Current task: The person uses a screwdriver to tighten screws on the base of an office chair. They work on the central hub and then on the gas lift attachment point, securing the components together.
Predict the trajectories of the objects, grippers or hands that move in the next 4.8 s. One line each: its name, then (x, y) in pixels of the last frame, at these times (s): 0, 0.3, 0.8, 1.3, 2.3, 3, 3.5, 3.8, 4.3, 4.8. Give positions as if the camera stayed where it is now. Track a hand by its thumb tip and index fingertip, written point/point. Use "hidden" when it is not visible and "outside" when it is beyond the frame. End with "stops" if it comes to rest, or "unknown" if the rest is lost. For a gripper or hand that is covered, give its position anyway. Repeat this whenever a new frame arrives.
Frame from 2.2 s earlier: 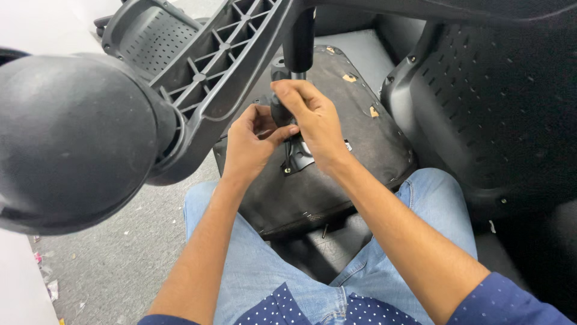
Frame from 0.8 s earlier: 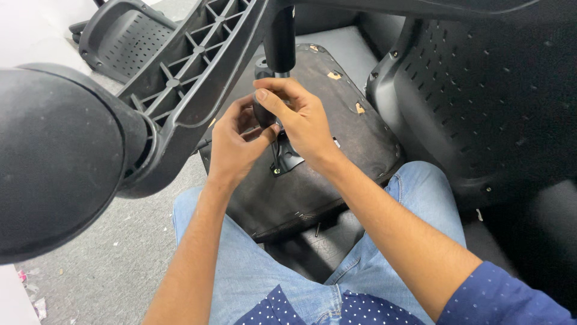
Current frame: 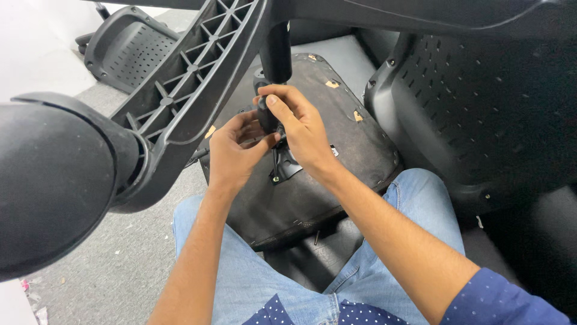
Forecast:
left hand: (275, 138)/(263, 115) (280, 140)/(270, 120) (279, 138)/(264, 120) (281, 138)/(267, 120) (280, 137)/(267, 119) (277, 137)/(265, 119) (280, 139)/(273, 122) (280, 135)/(267, 124) (281, 134)/(263, 120) (280, 135)/(269, 121)
right hand: (272, 101)/(262, 93) (265, 106)/(261, 99) (261, 108)/(261, 97) (262, 106)/(260, 95) (264, 103)/(259, 95) (263, 102)/(261, 95) (259, 102)/(258, 91) (257, 102)/(257, 93) (254, 102)/(254, 96) (258, 104)/(257, 99)

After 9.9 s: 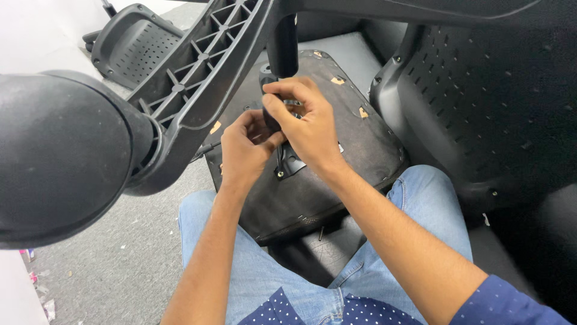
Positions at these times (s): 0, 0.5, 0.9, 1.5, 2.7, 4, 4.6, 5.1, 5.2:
black-handled screwdriver: (273, 123) (276, 122) (276, 125) (275, 122) (288, 128) stops
left hand: (287, 133)/(274, 120) (286, 131)/(277, 116) (290, 134)/(276, 114) (285, 135)/(282, 115) (292, 141)/(283, 118) (294, 140)/(286, 117) (297, 140)/(287, 121) stops
right hand: (270, 100)/(266, 93) (272, 97)/(272, 88) (269, 105)/(267, 96) (274, 103)/(271, 93) (289, 111)/(288, 96) (290, 108)/(287, 95) (286, 114)/(290, 94) stops

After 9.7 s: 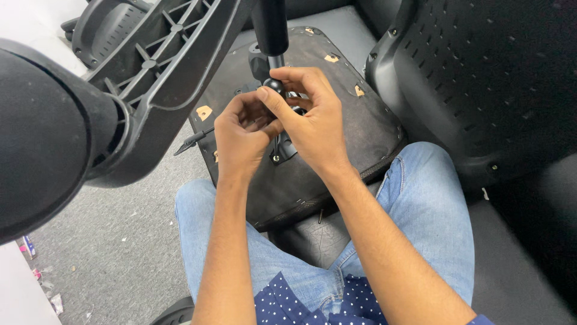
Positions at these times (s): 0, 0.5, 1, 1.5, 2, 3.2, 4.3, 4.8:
right hand: (264, 93)/(272, 73) (267, 96)/(275, 69) (262, 98)/(273, 71) (262, 97)/(272, 72) (266, 96)/(275, 71) (269, 93)/(275, 69) (273, 91)/(273, 68) (278, 90)/(278, 70)

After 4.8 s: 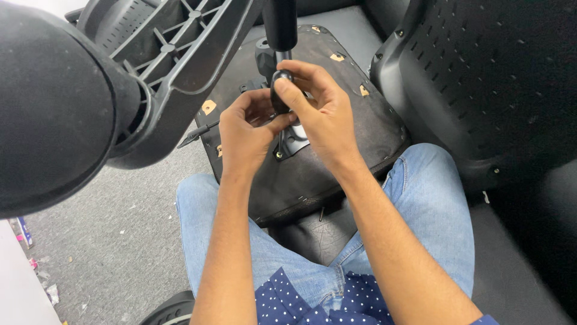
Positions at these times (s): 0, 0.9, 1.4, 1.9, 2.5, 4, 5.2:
black-handled screwdriver: (281, 104) (278, 106) (277, 105) (278, 105) (278, 102) (281, 104) (283, 117)
left hand: (291, 117)/(278, 95) (290, 120)/(279, 95) (289, 120)/(279, 97) (289, 118)/(280, 98) (291, 114)/(276, 95) (293, 114)/(281, 102) (290, 129)/(277, 109)
right hand: (283, 86)/(283, 67) (280, 89)/(282, 64) (279, 85)/(277, 62) (277, 87)/(277, 57) (283, 88)/(280, 57) (287, 87)/(280, 66) (275, 95)/(277, 76)

